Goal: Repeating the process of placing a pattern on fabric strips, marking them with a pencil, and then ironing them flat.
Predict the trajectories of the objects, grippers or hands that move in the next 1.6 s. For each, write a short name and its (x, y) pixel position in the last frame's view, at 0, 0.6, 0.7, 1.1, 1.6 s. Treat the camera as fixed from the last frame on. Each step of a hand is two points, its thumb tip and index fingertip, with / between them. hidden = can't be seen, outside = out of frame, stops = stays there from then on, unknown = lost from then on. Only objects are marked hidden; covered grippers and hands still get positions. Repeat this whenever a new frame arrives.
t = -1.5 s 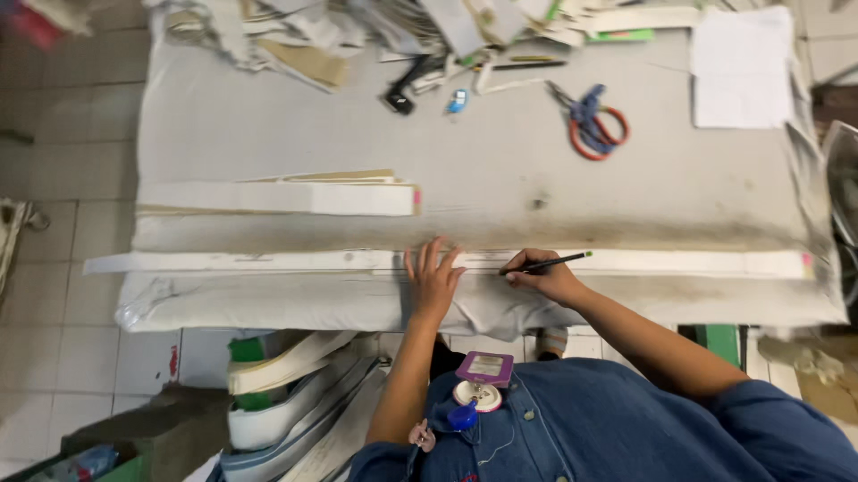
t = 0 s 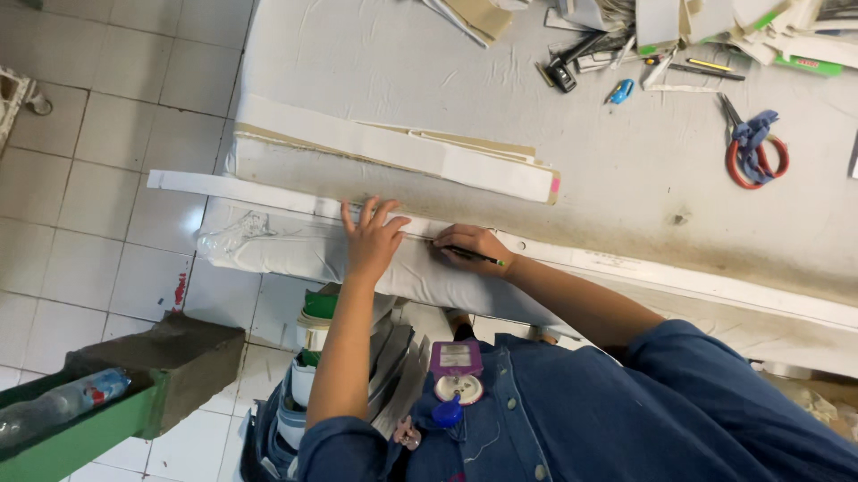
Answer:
black pencil with green end: (468, 253) (505, 262) (473, 260) (419, 247) (585, 275)
left hand: (402, 243)/(408, 231) (399, 241)/(405, 227) (385, 237)/(392, 225) (366, 233)/(379, 224) (509, 264)/(521, 256)
right hand: (443, 260)/(437, 256) (479, 266)/(473, 260) (455, 264)/(450, 258) (402, 252)/(397, 247) (569, 281)/(562, 276)

